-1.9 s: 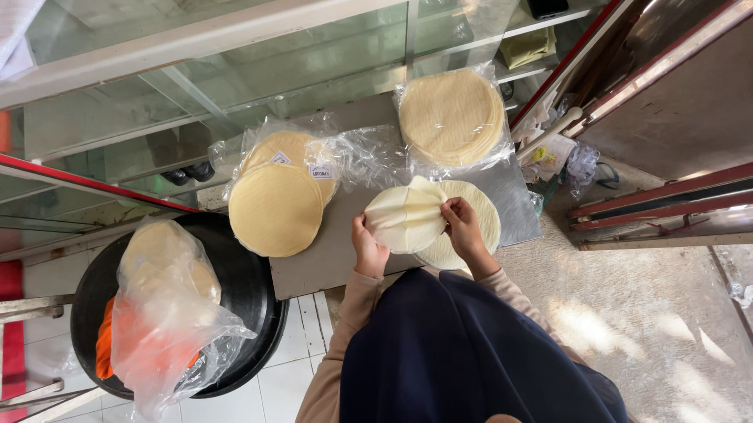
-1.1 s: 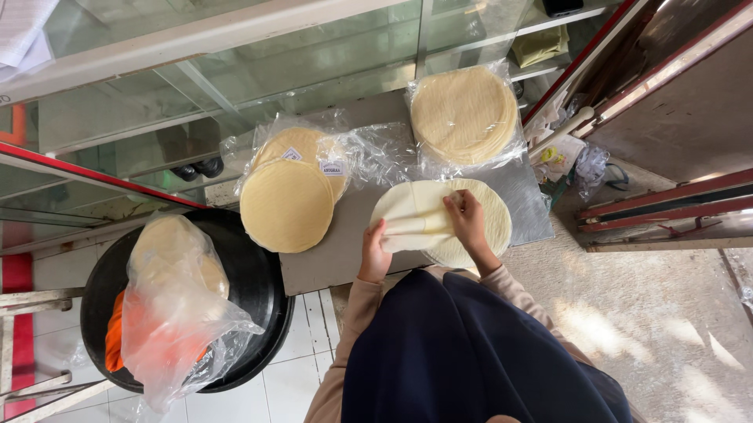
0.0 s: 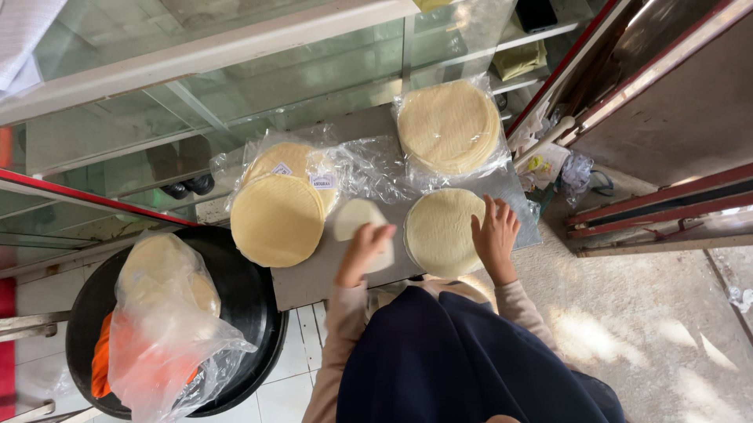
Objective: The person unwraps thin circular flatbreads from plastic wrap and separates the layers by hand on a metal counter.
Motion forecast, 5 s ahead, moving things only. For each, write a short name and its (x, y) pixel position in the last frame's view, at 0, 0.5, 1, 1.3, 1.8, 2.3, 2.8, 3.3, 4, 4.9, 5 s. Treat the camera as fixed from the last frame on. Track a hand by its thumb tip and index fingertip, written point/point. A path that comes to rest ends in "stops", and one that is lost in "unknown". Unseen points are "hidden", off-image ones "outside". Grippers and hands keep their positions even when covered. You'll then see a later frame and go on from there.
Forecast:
thin pale round flatbread: (364, 233) (446, 227) (441, 222) (440, 220) (472, 217) (495, 207) stops
thin stack of yellowish flatbreads: (277, 220) (277, 220) (277, 220) (277, 220) (277, 220) (298, 200) (283, 202) (256, 195) (285, 196) (300, 194) (303, 195)
left hand: (391, 228)/(384, 240) (416, 227)/(406, 214) (415, 221)/(405, 216) (420, 218)/(409, 209) (369, 213)/(367, 211) (280, 222)/(266, 218) (276, 222)/(279, 225) (263, 225)/(260, 214) (274, 213)/(272, 211) (279, 211)/(285, 209) (276, 212)/(282, 207)
right hand: (476, 218)/(488, 199) (475, 226)/(478, 214) (463, 222)/(483, 214) (468, 209)/(477, 203) (445, 220)/(460, 196) (381, 224)/(380, 215) (294, 249)/(288, 225) (272, 233)/(269, 219) (289, 211)/(286, 212) (296, 203)/(297, 204) (297, 197)/(299, 199)

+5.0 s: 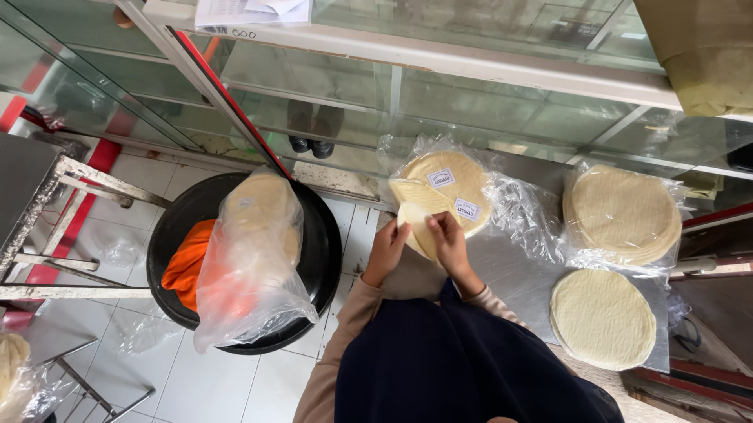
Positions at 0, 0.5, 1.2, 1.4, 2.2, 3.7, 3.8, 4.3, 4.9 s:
thin stack of yellowish flatbreads: (425, 214) (428, 215) (409, 216) stops
thin pale round flatbread: hidden hidden (467, 213) (478, 218) (457, 224) (487, 246) (491, 249) (511, 264) (554, 286)
left hand: (409, 225)/(412, 221) (415, 226)/(419, 222) (373, 207)/(379, 208) (375, 205)/(377, 213) (424, 221)/(432, 209) (484, 263)/(484, 261) (493, 269)/(491, 267) (506, 272)/(503, 267) (557, 296)/(551, 291)
right hand: (431, 219)/(429, 221) (432, 219)/(435, 219) (497, 201)/(493, 202) (514, 205)/(508, 203) (435, 230)/(435, 224) (497, 263)/(492, 259) (500, 269)/(499, 268) (532, 270)/(520, 274) (550, 299)/(542, 302)

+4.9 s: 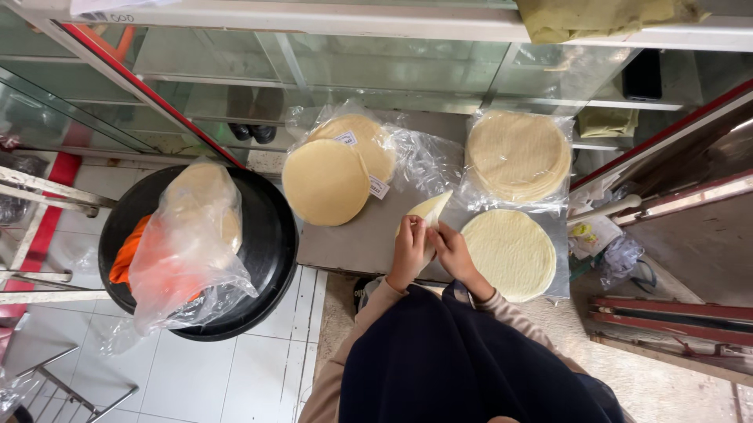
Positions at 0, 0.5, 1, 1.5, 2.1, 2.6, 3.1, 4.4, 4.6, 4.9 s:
thin pale round flatbread: (428, 215) (436, 244) (443, 245) (443, 242) (486, 226) (504, 224) (556, 240) (501, 234) stops
thin pale round flatbread: hidden hidden hidden hidden (364, 212) (353, 200) (372, 185) (429, 212) (436, 192) (457, 204)
left hand: (423, 220)/(421, 218) (416, 230)/(414, 243) (422, 233)/(426, 240) (406, 224)/(419, 221) (333, 176)/(352, 175) (349, 179)/(356, 169) (362, 168)/(369, 173) (429, 203)/(434, 203) (440, 210)/(447, 210) (444, 216)/(447, 208)
right hand: (430, 230)/(427, 235) (456, 233)/(446, 232) (446, 227)/(444, 230) (469, 217)/(465, 218) (521, 224)/(520, 225) (491, 224)/(494, 222) (565, 234)/(570, 231) (456, 223)/(461, 217) (449, 220)/(457, 212) (457, 226)/(477, 208)

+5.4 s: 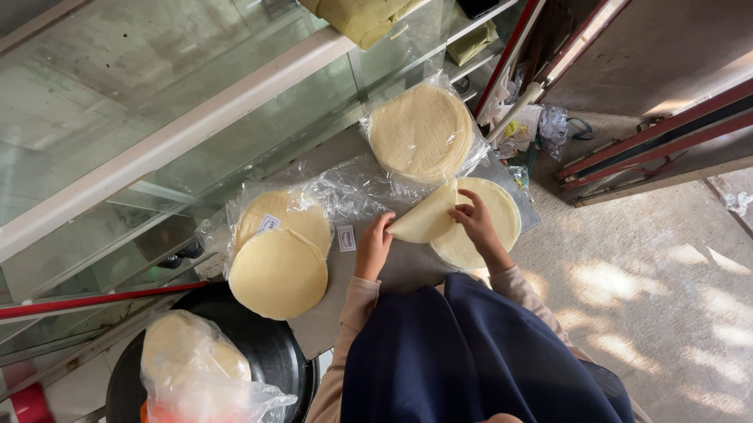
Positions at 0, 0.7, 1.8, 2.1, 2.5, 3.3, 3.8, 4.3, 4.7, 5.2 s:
thin pale round flatbread: hidden hidden hidden hidden hidden (436, 221) (432, 227) (433, 227) (452, 204) (458, 214)
thin pale round flatbread: (426, 216) (425, 222) (423, 216) (423, 217) (424, 218) (423, 227) (419, 223) (417, 235) (400, 223) (320, 246)
left hand: (391, 232)/(391, 213) (422, 223)/(421, 222) (425, 229)/(424, 228) (417, 225)/(416, 227) (416, 225)/(411, 222) (421, 222)/(425, 226) (416, 223)/(420, 222) (407, 212)/(414, 227) (367, 212)/(374, 214) (301, 234)/(304, 225)
right hand: (452, 209)/(457, 188) (432, 224)/(430, 221) (435, 224)/(431, 226) (439, 222)/(433, 223) (439, 218)/(433, 216) (444, 206)/(440, 209) (429, 214)/(432, 212) (437, 205)/(437, 205) (479, 182)/(478, 184) (489, 195)/(493, 194)

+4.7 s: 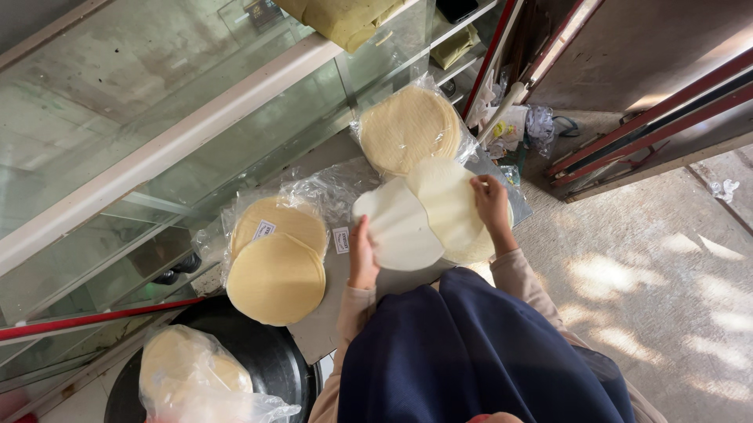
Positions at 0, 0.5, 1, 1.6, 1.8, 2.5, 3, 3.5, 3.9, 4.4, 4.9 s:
thin pale round flatbread: (448, 203) (455, 214) (445, 220) (459, 218) (461, 217) (481, 203) hidden hidden hidden hidden hidden
thin pale round flatbread: (398, 224) (319, 250) (333, 245) (349, 262) (356, 268) (433, 222) (456, 212) (468, 205) (466, 212) (468, 213) (473, 214)
left hand: (365, 215)/(372, 217) (301, 238)/(303, 230) (318, 238)/(318, 225) (333, 259)/(332, 244) (342, 262)/(340, 246) (425, 242)/(429, 228) (411, 243)/(406, 229) (427, 240)/(423, 229) (444, 244)/(449, 237) (377, 241)/(377, 231) (260, 303)/(243, 305)
right hand: (473, 181)/(473, 182) (484, 194)/(488, 192) (471, 198)/(464, 191) (495, 197)/(495, 191) (496, 198)/(499, 190) (465, 217)/(463, 211) (491, 205)/(491, 202) (504, 192)/(502, 188) (501, 217)/(502, 210) (502, 224)/(506, 218) (476, 223)/(482, 210)

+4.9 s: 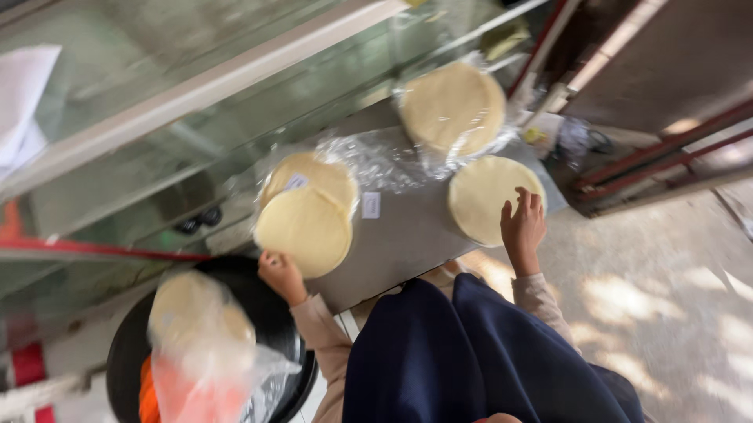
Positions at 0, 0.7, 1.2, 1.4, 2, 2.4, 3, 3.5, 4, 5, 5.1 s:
thin stack of yellowish flatbreads: (304, 233) (331, 232) (342, 205) (337, 209) (361, 197) (371, 192) (372, 206) (370, 205) (368, 219) (391, 233) (394, 236)
left hand: (280, 248)/(263, 247) (335, 246)/(327, 239) (366, 234)/(356, 229) (361, 233)/(355, 230) (384, 220)/(378, 213) (402, 214)/(397, 211) (408, 226)/(403, 228) (395, 229)/(394, 225) (385, 228)/(382, 232) (368, 248)/(372, 238) (369, 250)/(375, 242)
right hand: (506, 204)/(515, 191) (352, 266)/(344, 244) (372, 231)/(364, 224) (368, 235)/(361, 221) (394, 217)/(388, 208) (410, 214)/(402, 206) (410, 224)/(402, 222) (401, 214)/(397, 213) (389, 224)/(385, 221) (382, 207)/(381, 208) (383, 205)/(384, 208)

